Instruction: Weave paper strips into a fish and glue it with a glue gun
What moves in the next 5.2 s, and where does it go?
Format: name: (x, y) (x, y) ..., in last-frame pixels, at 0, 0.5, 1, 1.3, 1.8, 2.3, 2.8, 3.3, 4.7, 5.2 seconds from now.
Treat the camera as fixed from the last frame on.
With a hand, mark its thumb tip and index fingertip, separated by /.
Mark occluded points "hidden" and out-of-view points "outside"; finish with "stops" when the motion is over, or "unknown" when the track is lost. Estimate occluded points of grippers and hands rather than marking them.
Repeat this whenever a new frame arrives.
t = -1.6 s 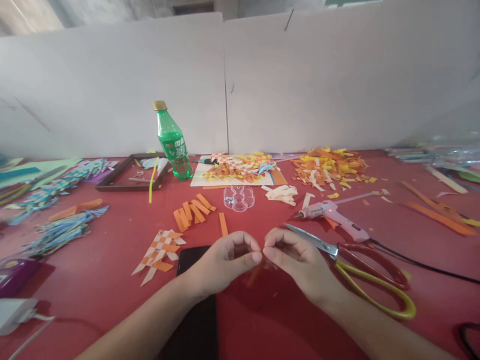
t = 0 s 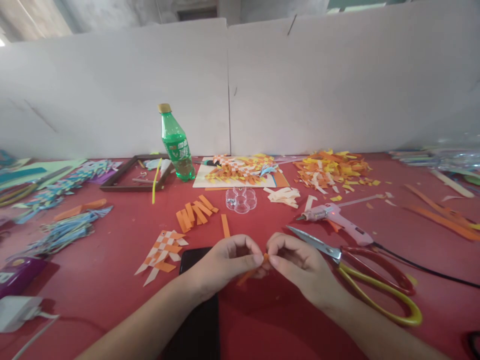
black smartphone: (198, 305) (198, 305) (201, 301) (201, 291) (185, 282) (183, 285) (189, 286) (195, 284) (203, 280) (201, 281)
orange paper strip: (253, 270) (255, 256) (242, 226) stops
left hand: (267, 257)/(259, 259) (242, 237)/(241, 244) (206, 325)/(200, 283) (209, 287)/(189, 263) (172, 255)/(190, 257) (182, 273)/(193, 268) (181, 266)/(189, 255) (184, 250)/(191, 242) (209, 282)/(185, 237) (202, 274)/(182, 236)
right hand: (269, 255)/(274, 263) (270, 244)/(271, 241) (265, 249)/(260, 239) (266, 248)/(262, 240) (266, 250)/(261, 242) (267, 249)/(261, 245) (267, 248)/(261, 244) (267, 248)/(262, 248) stops

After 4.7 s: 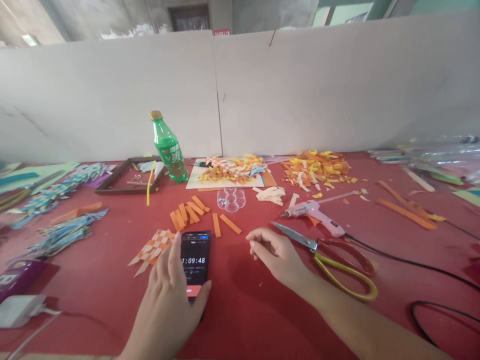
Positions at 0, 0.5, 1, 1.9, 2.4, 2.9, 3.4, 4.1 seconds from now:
left hand: (201, 274)/(178, 235) (195, 267)/(175, 234) (171, 264)/(175, 241) (173, 273)/(184, 254) (179, 283)/(192, 265) (222, 243)/(227, 245) (207, 210)/(212, 215) (198, 208)/(207, 212)
right hand: (252, 241)/(248, 243) (253, 242)/(248, 244) (252, 241)/(248, 243) (253, 243)/(248, 243) (252, 242)/(249, 243) (248, 236)/(244, 237) (235, 227)/(235, 228) (238, 231)/(239, 232)

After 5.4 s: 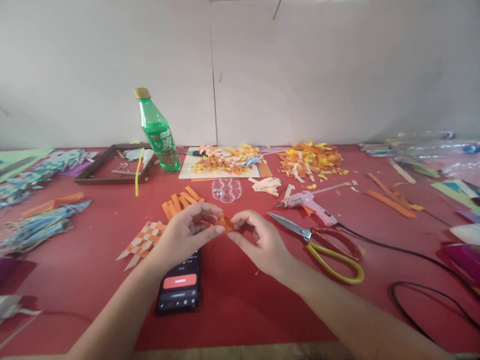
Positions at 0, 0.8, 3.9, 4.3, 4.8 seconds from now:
orange paper strip: (226, 223) (236, 253) (200, 211) (190, 211) (191, 216)
cream paper strip: (289, 192) (289, 192) (289, 192) (287, 191) (231, 232)
left hand: (223, 227)/(221, 216) (228, 232)/(221, 230) (205, 203)/(197, 202) (194, 204)/(185, 203) (192, 205)/(186, 204)
right hand: (231, 232)/(232, 226) (230, 237)/(231, 238) unknown

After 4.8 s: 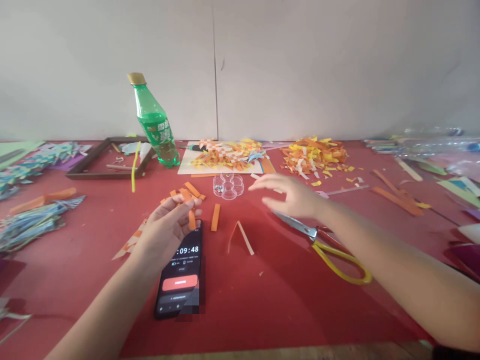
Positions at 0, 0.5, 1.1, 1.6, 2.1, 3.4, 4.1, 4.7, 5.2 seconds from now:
orange paper strip: (191, 214) (193, 215) (193, 216) (192, 215) (193, 216) (252, 264) (258, 263) (256, 262) hidden
cream paper strip: hidden (275, 179) (248, 217) (264, 223) stops
cream paper strip: hidden hidden hidden hidden (271, 180) (255, 222) stops
left hand: (193, 203)/(186, 201) (194, 205)/(186, 204) (194, 204)/(186, 203) (195, 203)/(185, 201) (195, 204)/(187, 203) (204, 226)/(200, 211) (197, 234)/(193, 208) (198, 231)/(193, 225) (267, 257)/(260, 263)
right hand: (265, 197)/(251, 190) (283, 173)/(272, 178) (259, 210)/(246, 213) (279, 178)/(272, 178) (272, 178)/(271, 177) (252, 233)/(257, 241) (261, 235)/(265, 242) (258, 236)/(263, 242) (257, 245)/(258, 254)

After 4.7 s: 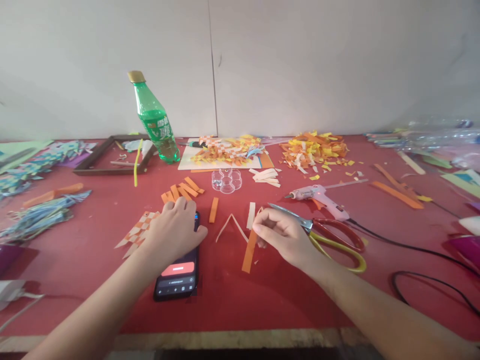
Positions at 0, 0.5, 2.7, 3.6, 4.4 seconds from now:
orange paper strip: (250, 250) hidden (232, 247) (233, 253) (233, 253)
pink glue gun: (319, 196) (319, 196) hidden (302, 254) (305, 254)
left hand: (196, 222)/(192, 217) (259, 243)/(254, 250) (235, 226)/(231, 227) (238, 232)/(235, 230) (239, 234)/(234, 231)
right hand: (252, 225)/(257, 231) (250, 233)/(252, 241) unknown

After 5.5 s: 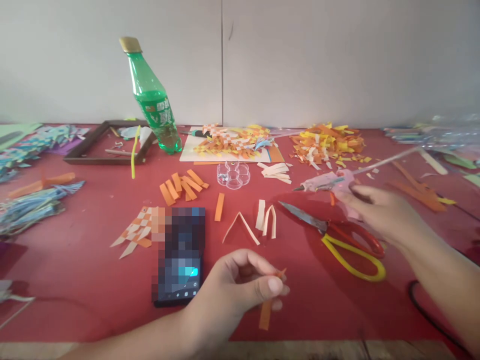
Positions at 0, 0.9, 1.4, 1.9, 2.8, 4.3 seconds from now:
orange paper strip: (269, 304) (246, 278) (273, 234) (264, 255) (252, 276) (248, 278)
left hand: (285, 283)/(269, 278) (247, 258)/(236, 255) (156, 285)/(141, 277) (183, 326)/(204, 305) (168, 264)/(177, 246) (161, 246)/(173, 226)
right hand: (341, 194)/(345, 204) (246, 280)/(249, 278) (274, 230)/(275, 237) (265, 252)/(268, 260) (274, 300)/(257, 303) (271, 292)/(262, 297)

